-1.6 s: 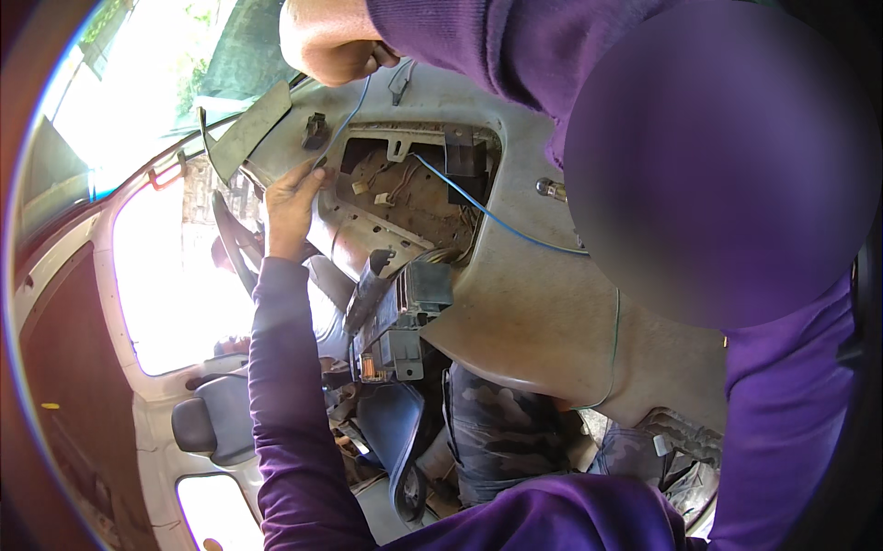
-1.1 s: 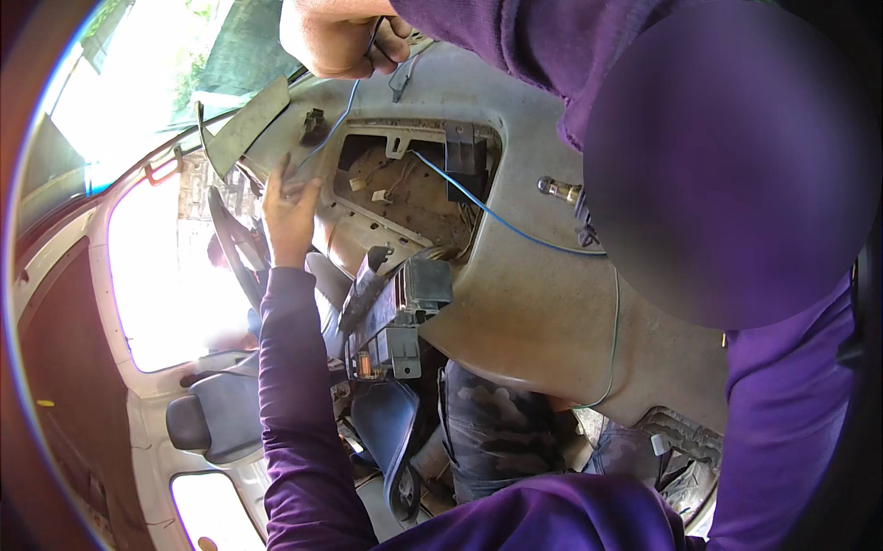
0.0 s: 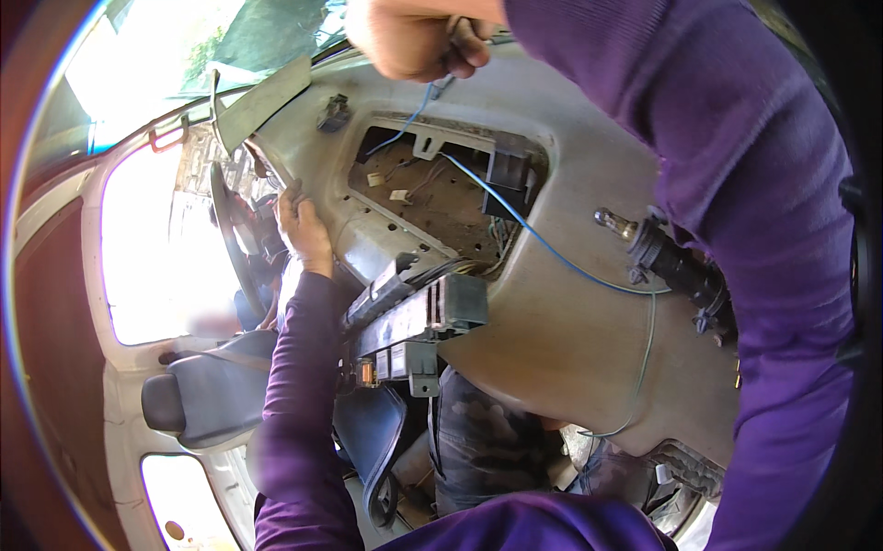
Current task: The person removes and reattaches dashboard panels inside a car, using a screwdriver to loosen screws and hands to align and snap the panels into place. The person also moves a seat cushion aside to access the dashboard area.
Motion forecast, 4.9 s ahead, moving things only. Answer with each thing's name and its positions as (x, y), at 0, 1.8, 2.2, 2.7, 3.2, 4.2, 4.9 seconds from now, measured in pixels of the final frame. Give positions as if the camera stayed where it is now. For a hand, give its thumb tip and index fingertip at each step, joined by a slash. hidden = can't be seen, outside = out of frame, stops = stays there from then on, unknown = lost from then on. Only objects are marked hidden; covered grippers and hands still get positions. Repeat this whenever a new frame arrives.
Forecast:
blue electrical wire: (421, 106) (514, 181) (603, 264) hidden hidden hidden hidden
left hand: (301, 207)/(294, 185) (316, 207)/(305, 187) (309, 205)/(303, 185) (317, 203)/(307, 184) (327, 195)/(312, 180) (332, 214)/(311, 210) (430, 232)/(445, 222)
right hand: (385, 86)/(352, 71) (381, 110)/(386, 106) (379, 133)/(379, 129) (382, 147)/(388, 141) (405, 142)/(413, 136) (420, 108)/(432, 95) (411, 108)/(423, 98)

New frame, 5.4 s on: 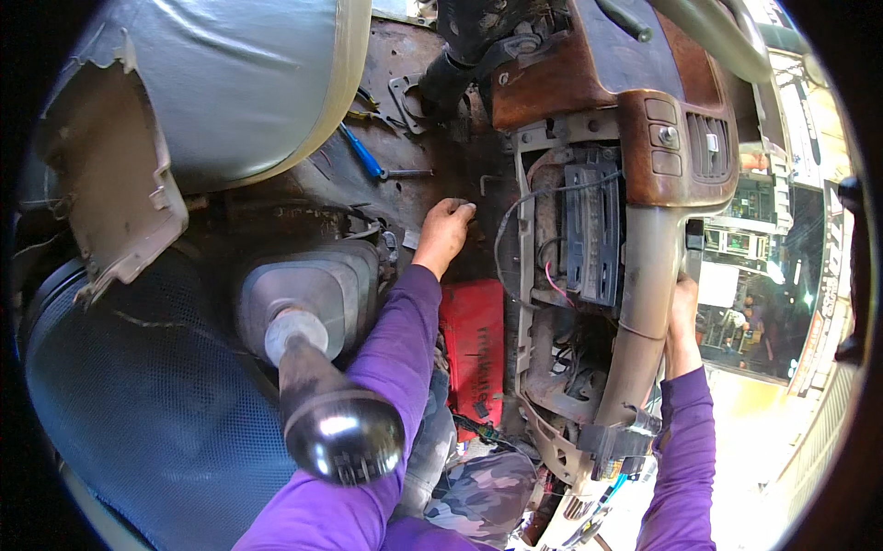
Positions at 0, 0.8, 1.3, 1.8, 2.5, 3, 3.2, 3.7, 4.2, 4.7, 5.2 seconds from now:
blue electrical wire: hidden hidden hidden hidden hidden (674, 396) (683, 462) (563, 532) (551, 550) (730, 464) (678, 311)
left hand: (472, 206)/(469, 206) (576, 164)/(581, 141) (567, 168)/(576, 139) (584, 182)/(589, 150) (540, 166)/(547, 142) (555, 329)/(550, 279) (669, 509)/(724, 410) outside/(534, 542) outside/(528, 544) (749, 470)/(747, 444) (717, 248)/(703, 215)
right hand: (655, 267)/(654, 273) (651, 265)/(643, 262) (646, 259)/(642, 255) (637, 253)/(632, 250) (636, 259)/(634, 254) (722, 391)/(724, 374) (693, 472)/(700, 460) (589, 514)/(596, 511) (553, 533)/(586, 524) (698, 486)/(705, 471) (681, 353)/(680, 341)

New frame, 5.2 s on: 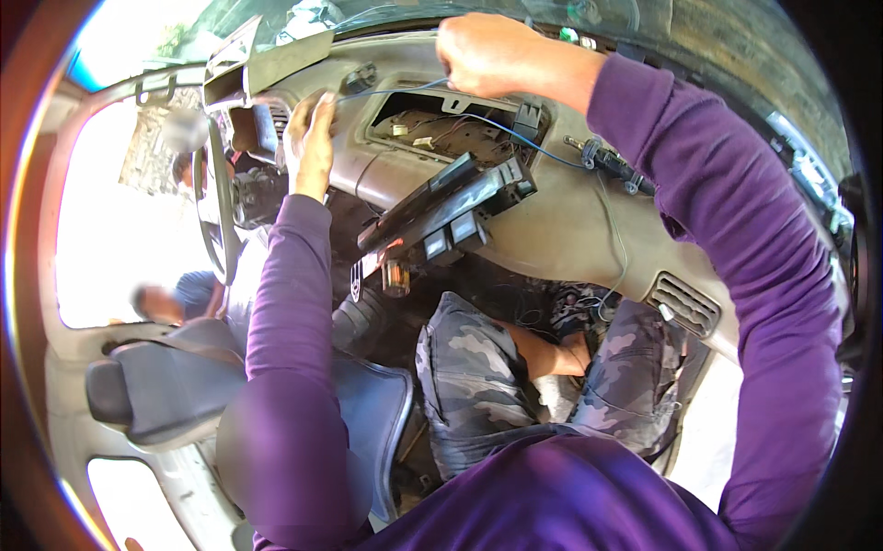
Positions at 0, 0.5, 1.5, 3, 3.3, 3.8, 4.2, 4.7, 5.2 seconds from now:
blue electrical wire: (421, 87) (422, 95) (427, 113) (427, 41) (415, 156) (437, 276) stops
dark blue mesh seat cushion: (362, 420) (362, 420) (362, 420) (362, 420) (362, 420) (362, 420) (362, 425) (337, 484) (254, 500)
left hand: (323, 101)/(323, 102) (297, 145)/(292, 131) (275, 171)/(261, 183) (318, 154)/(296, 166) (329, 185)/(324, 174) (265, 439)/(258, 425) (331, 466)/(329, 467) (285, 510)/(289, 498) (211, 535)/(196, 533)
right hand: (460, 79)/(457, 74) (442, 78)/(427, 72) (453, 94)/(435, 85) (436, 44)/(440, 31) (447, 135)/(434, 121) (448, 324)/(409, 304) (407, 442)/(386, 442) (389, 471)/(357, 472) (382, 460)/(350, 443)

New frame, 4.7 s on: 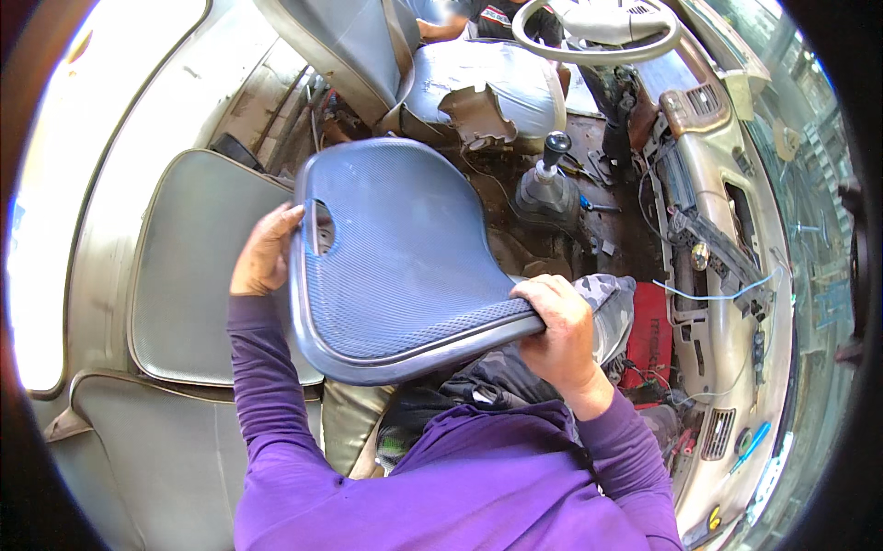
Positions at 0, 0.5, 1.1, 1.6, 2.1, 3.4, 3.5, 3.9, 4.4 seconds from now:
dark blue mesh seat cushion: (400, 262) (265, 156) (226, 189) (263, 109) (279, 105) stops
left hand: (297, 208)/(312, 204) (173, 119)/(155, 99) (111, 146)/(101, 142) (194, 86)/(194, 88) (335, 120)/(335, 98) (394, 261)/(382, 259) stops
right hand: (522, 325)/(517, 295) (489, 302)/(498, 259) (578, 326)/(585, 307) (601, 369)/(608, 358) (610, 382)/(617, 372) (647, 494)/(661, 490) (667, 496)/(680, 493) (595, 451)/(611, 445) (668, 450)/(670, 454)

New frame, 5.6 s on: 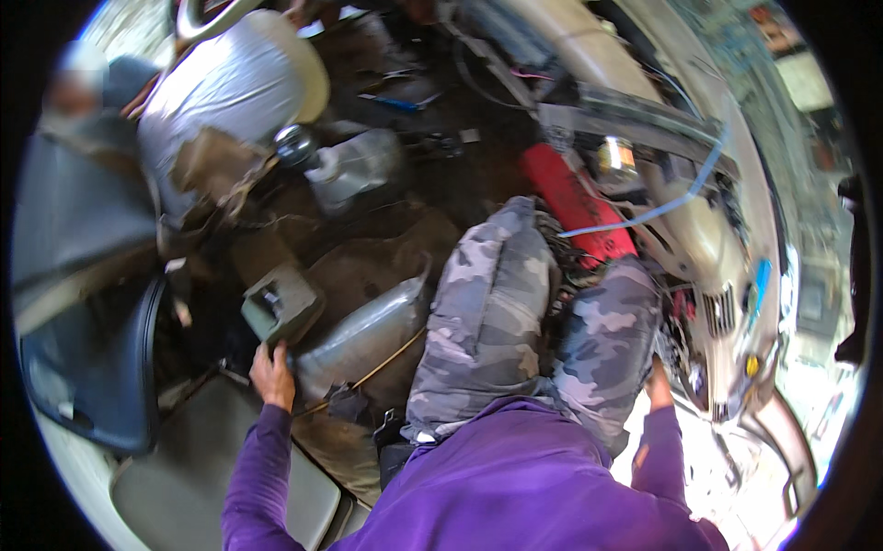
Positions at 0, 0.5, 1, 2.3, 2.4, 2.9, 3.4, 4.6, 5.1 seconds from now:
left hand: (280, 344)/(273, 343) (298, 347)/(291, 350) (306, 344)/(293, 350) (283, 281)/(276, 292) (285, 283)/(274, 288) (301, 289)/(289, 286) (302, 297)/(290, 290) (594, 28)/(588, 17) (586, 28)/(580, 18)
right hand: (640, 362)/(643, 358) (668, 348)/(672, 346) (623, 411)/(623, 414) (542, 447)/(548, 449) (541, 450)/(546, 451) (543, 450)/(548, 451) (545, 450)/(547, 450) (476, 452)/(469, 458) (467, 454)/(458, 463)

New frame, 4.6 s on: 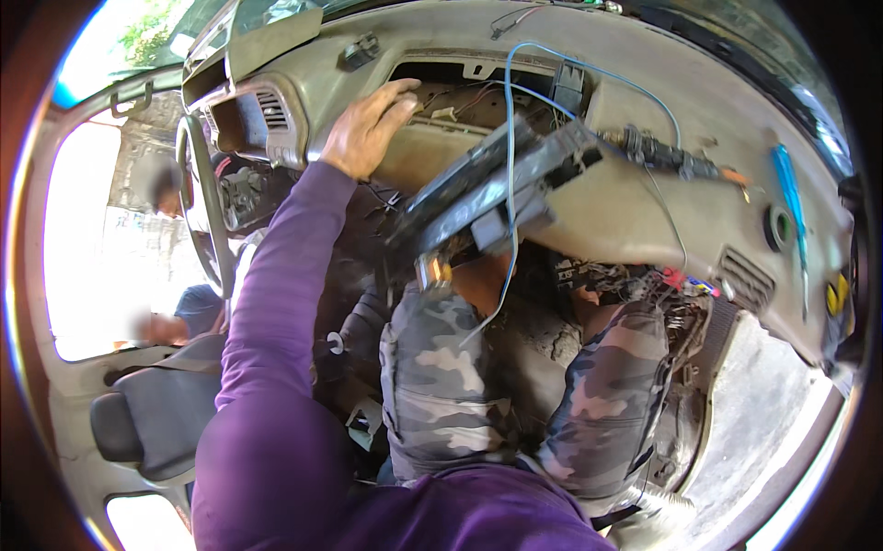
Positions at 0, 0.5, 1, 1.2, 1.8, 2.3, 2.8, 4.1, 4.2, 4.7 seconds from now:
left hand: (405, 109)/(407, 92) (412, 106)/(414, 90) (341, 162)/(346, 154) (307, 157)/(337, 155) (329, 156)/(338, 152) (329, 151)/(332, 157) (347, 161)/(349, 161) (339, 140)/(343, 137) (340, 139)/(345, 135) (345, 139)/(340, 143)
right hand: (602, 486)/(598, 493) (592, 491)/(584, 501) (611, 474)/(615, 476) (623, 430)/(638, 416) (323, 73)/(326, 56) (332, 86)/(349, 75) (335, 159)/(356, 148) (771, 96)/(778, 95) (789, 158)/(800, 159) unknown

